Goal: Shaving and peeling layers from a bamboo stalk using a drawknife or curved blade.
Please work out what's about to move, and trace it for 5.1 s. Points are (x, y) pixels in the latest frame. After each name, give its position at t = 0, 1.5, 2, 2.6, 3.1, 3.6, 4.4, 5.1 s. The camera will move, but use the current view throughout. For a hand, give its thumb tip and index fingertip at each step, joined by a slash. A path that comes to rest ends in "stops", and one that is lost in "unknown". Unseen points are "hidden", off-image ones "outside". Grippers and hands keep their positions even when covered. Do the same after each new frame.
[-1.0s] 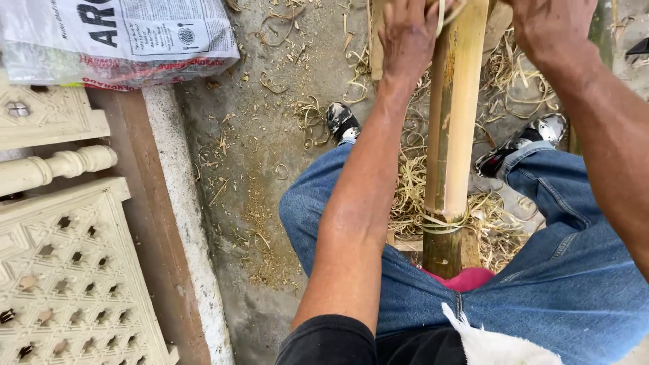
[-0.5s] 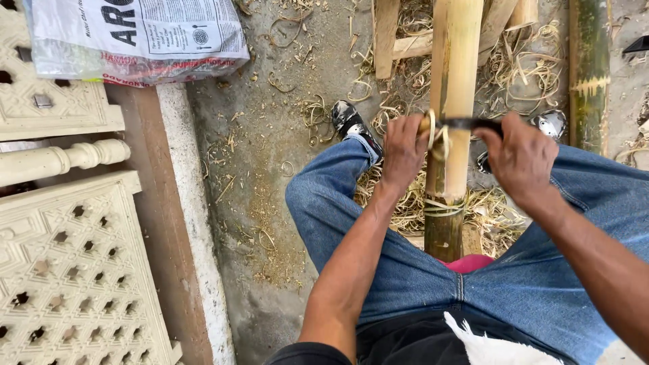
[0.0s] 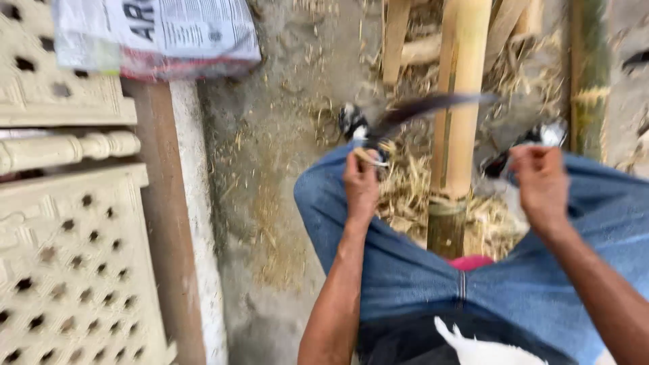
curved blade with wooden handle: (416, 107) outside (479, 107) (474, 82) (485, 22) (471, 171) (463, 10) (461, 192)
left hand: (371, 155)/(370, 155) (465, 2)/outside (463, 116)/(441, 106) (454, 90)/(439, 85) (462, 39)/(441, 26) (456, 179)/(439, 168) (454, 15)/(437, 5) (440, 189)/(426, 177)
right hand: (516, 151)/(524, 155) outside (487, 112)/(505, 121) (493, 81)/(496, 88) (502, 29)/(513, 24) (482, 179)/(503, 186) (497, 14)/(503, 19) (471, 200)/(489, 204)

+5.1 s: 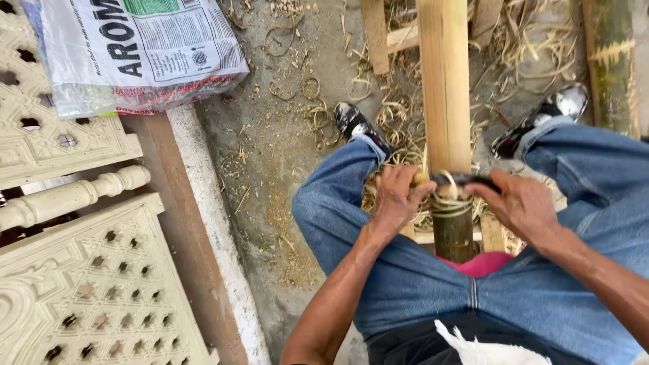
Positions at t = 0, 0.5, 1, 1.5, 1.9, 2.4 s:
curved blade with wooden handle: (458, 179) (458, 146) (457, 111) (440, 98) (422, 5) (459, 160)
left hand: (434, 181)/(420, 169) outside (432, 124)/(419, 114) (413, 112)/(405, 107) (410, 11)/(399, 6) (433, 171)/(424, 166)
right hand: (471, 186)/(492, 187) outside (474, 117)/(497, 122) (459, 104)/(476, 107) unknown

